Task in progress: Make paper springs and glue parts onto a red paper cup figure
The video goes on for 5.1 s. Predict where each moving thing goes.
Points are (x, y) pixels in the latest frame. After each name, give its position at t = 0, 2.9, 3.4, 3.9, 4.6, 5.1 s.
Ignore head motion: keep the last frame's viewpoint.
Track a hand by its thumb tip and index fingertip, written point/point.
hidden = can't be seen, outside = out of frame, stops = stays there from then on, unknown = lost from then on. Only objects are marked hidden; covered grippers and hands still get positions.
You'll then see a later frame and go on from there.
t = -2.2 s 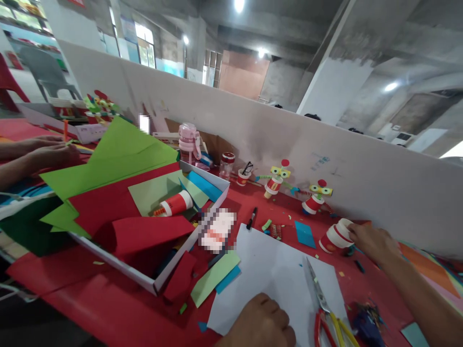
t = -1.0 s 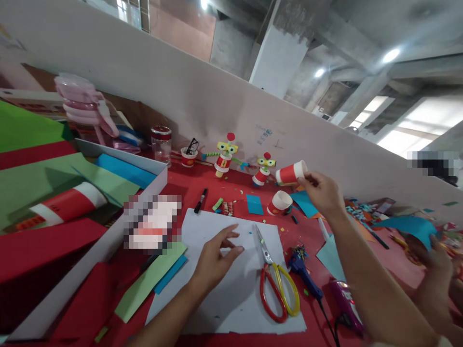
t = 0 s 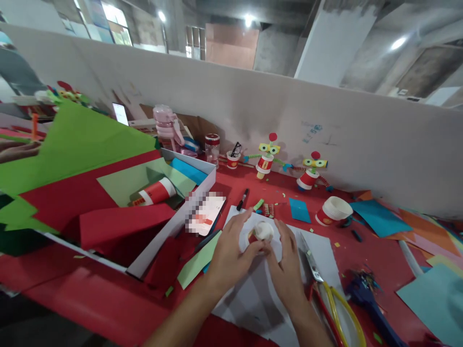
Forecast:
red and white paper cup: (260, 234) hidden hidden (265, 240) (269, 241) (309, 240)
round cardboard disc: hidden hidden hidden hidden (120, 202) (253, 271)
left hand: (260, 242)/(254, 213) (141, 223)/(158, 223) (146, 242)/(160, 236) (147, 230)/(160, 221) (131, 199)/(131, 200) (241, 254)/(243, 245)

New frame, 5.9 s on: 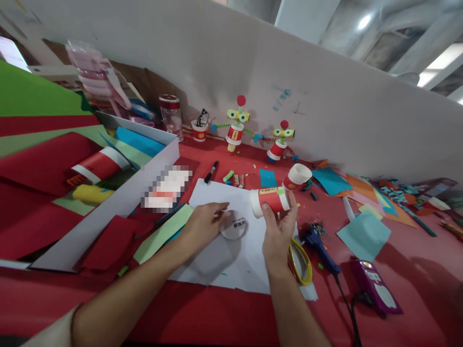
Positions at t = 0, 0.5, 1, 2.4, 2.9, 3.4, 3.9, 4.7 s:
red and white paper cup: (270, 200) (263, 202) (226, 189) (220, 195) stops
round cardboard disc: (234, 225) (243, 233) stops
blue hot glue gun: (319, 246) (319, 246) (319, 246) hidden (310, 227) (273, 231) (268, 227) (269, 227)
left hand: (228, 212)/(232, 207) (227, 214)/(226, 186) (226, 204)/(218, 176) (249, 252)/(247, 241) (244, 279)/(252, 263) (248, 273)/(246, 251) (248, 271)/(248, 248) (247, 269)/(248, 247)
right hand: (268, 206)/(291, 192) (257, 204)/(281, 191) (253, 209)/(249, 206) unknown

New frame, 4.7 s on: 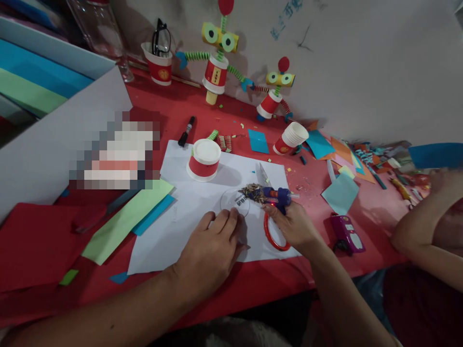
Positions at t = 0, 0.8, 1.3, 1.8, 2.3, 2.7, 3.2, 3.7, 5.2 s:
blue hot glue gun: (271, 197) (275, 197) (275, 201) (280, 203) (279, 204) (285, 205) (281, 205) (285, 211) (282, 219)
left hand: (245, 242)/(242, 219) (244, 243)/(244, 220) (236, 236)/(236, 227) (223, 230)/(228, 229) (222, 227)/(229, 226) stops
right hand: (263, 203)/(259, 203) (267, 204)/(264, 205) (270, 205)/(269, 213) (272, 205)/(272, 213) (271, 206)/(268, 208) (274, 207)/(271, 211) (271, 207)/(271, 214) (274, 213)/(274, 217) (273, 221)/(275, 228)

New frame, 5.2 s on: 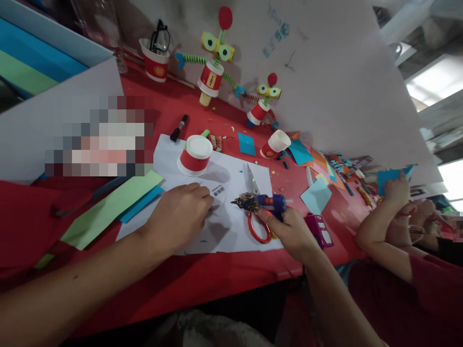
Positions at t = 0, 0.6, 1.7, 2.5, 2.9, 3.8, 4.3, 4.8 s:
blue hot glue gun: (263, 203) (269, 197) (233, 192) (234, 187) (244, 183) (235, 186) (242, 186) (241, 186)
right hand: (257, 210)/(258, 219) (263, 204)/(266, 217) (227, 197)/(231, 206) (229, 191)/(232, 202) (237, 187)/(242, 203) (230, 191)/(234, 204) (237, 191)/(243, 206) (235, 191)/(241, 204)

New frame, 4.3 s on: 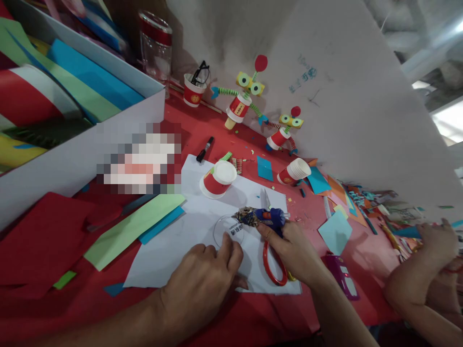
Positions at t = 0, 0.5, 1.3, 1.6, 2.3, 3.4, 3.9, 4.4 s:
blue hot glue gun: (263, 218) (262, 218) (263, 220) (250, 221) (248, 224) (305, 241) (295, 253) (276, 257)
left hand: (237, 274)/(238, 246) (237, 275)/(237, 247) (239, 275)/(235, 249) (240, 276)/(236, 248) (237, 275)/(235, 248) (228, 279)/(230, 267) (215, 227)/(232, 240) (228, 214)/(245, 229)
right hand: (259, 224)/(262, 240) (257, 224)/(259, 237) (257, 225)/(259, 238) (247, 228)/(248, 240) (243, 230)/(246, 242) (305, 248)/(298, 269) (296, 260)/(292, 279) (271, 266)/(263, 265)

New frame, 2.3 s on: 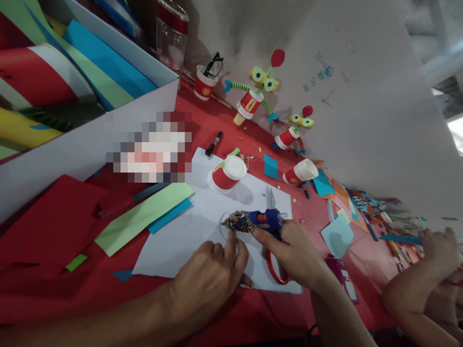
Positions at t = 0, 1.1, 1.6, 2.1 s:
blue hot glue gun: (256, 222) (313, 243) (302, 254) (282, 256)
left hand: (242, 271)/(240, 244) (234, 274)/(235, 262) (225, 222)/(239, 236) (237, 209)/(252, 226)
right hand: (252, 227)/(253, 239) (313, 250)/(303, 269) (303, 261)/(297, 279) (278, 265)/(268, 263)

